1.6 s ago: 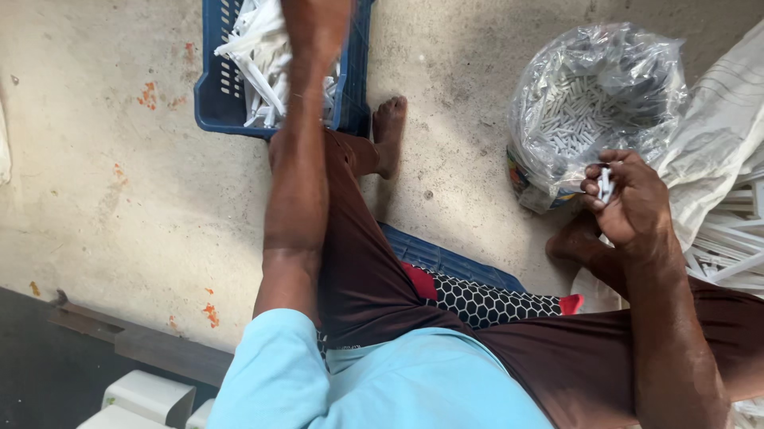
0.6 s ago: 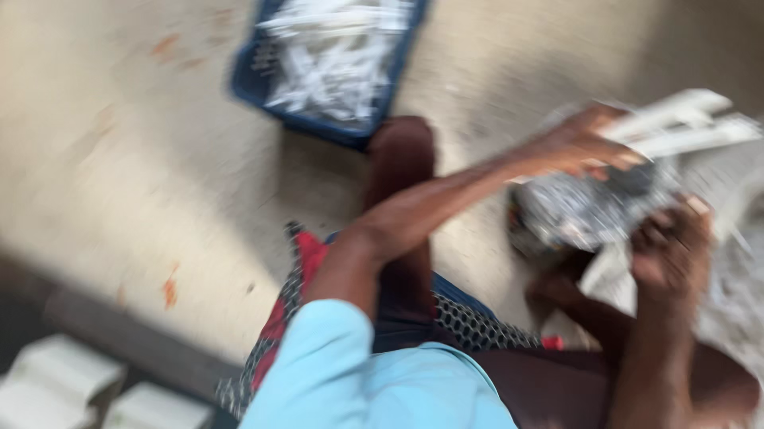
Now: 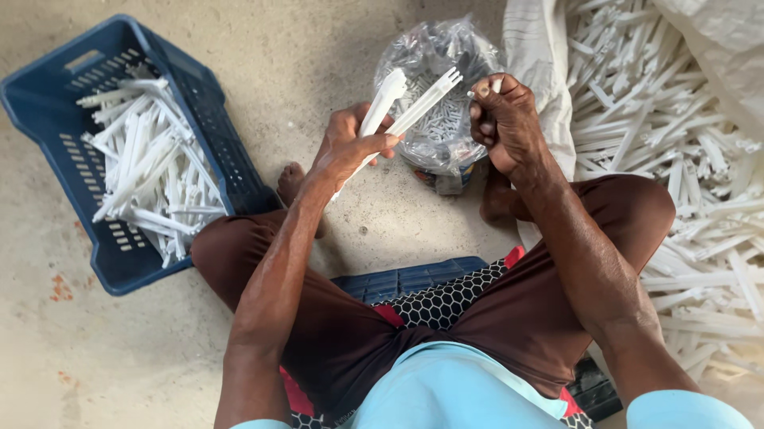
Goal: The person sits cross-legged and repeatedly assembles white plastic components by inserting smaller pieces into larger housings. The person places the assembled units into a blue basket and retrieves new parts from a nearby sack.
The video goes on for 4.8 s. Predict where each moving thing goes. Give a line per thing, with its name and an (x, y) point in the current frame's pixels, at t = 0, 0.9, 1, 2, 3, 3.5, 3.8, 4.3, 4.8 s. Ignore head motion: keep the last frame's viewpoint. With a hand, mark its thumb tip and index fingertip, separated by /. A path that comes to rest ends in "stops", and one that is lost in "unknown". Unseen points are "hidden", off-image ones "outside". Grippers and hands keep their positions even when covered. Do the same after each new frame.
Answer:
bunch of long white plastic housings: (384, 123) (403, 129) (403, 129) (401, 130) (397, 133) stops
left hand: (392, 138)/(389, 120) (399, 147)/(395, 134) (399, 146)/(395, 135) (398, 147)/(394, 139) (396, 148)/(391, 141) stops
right hand: (478, 86)/(483, 92) (475, 105)/(477, 104) (472, 107)/(476, 103) (478, 101)/(482, 106) (484, 103)/(483, 120) (473, 113)/(477, 123) (468, 114)/(475, 128) (471, 114)/(475, 126) (470, 114)/(473, 136)

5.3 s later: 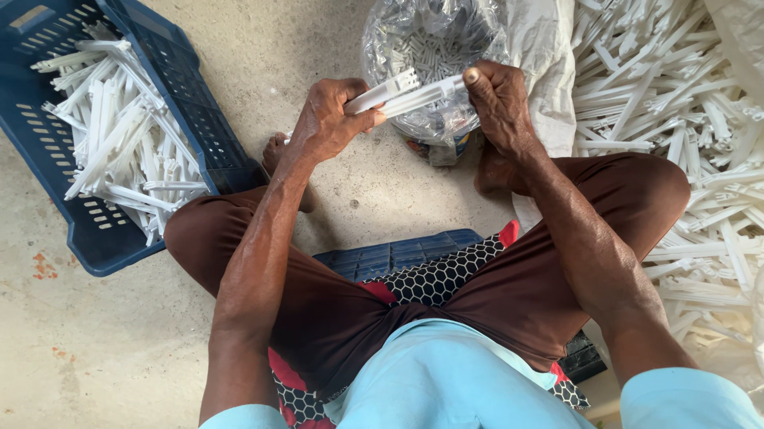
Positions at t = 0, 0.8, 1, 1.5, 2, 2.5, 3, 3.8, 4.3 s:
right hand: (469, 73)/(472, 100) (465, 73)/(474, 97) (465, 71)/(468, 92) (461, 70)/(465, 92) stops

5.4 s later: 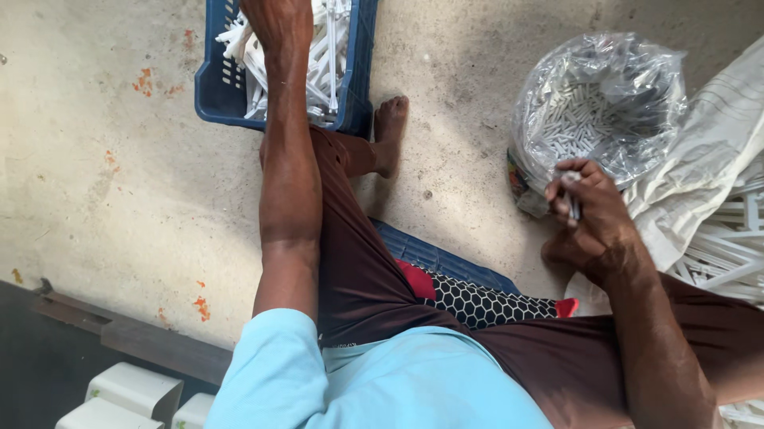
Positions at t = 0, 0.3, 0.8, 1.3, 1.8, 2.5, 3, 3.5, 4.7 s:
bunch of long white plastic housings: hidden (404, 2) (533, 110) (558, 160) (509, 171) (502, 178) (490, 178) stops
handful of small white plastic pins: (572, 195) (586, 175) (639, 170) (647, 203) (616, 188) (582, 192) (571, 194) (573, 196) hidden
left hand: outside (413, 17)/outside (540, 110)/(530, 114) (556, 173)/(548, 161) (526, 175)/(520, 173) (523, 180)/(519, 178) (517, 183)/(515, 179) stops
right hand: (564, 178)/(563, 168) (591, 148)/(594, 144) (654, 143)/(633, 139) (667, 188)/(663, 185) (626, 193)/(633, 191) (579, 192)/(583, 186) (572, 191)/(577, 191) (591, 182)/(573, 199) (577, 187)/(570, 205)

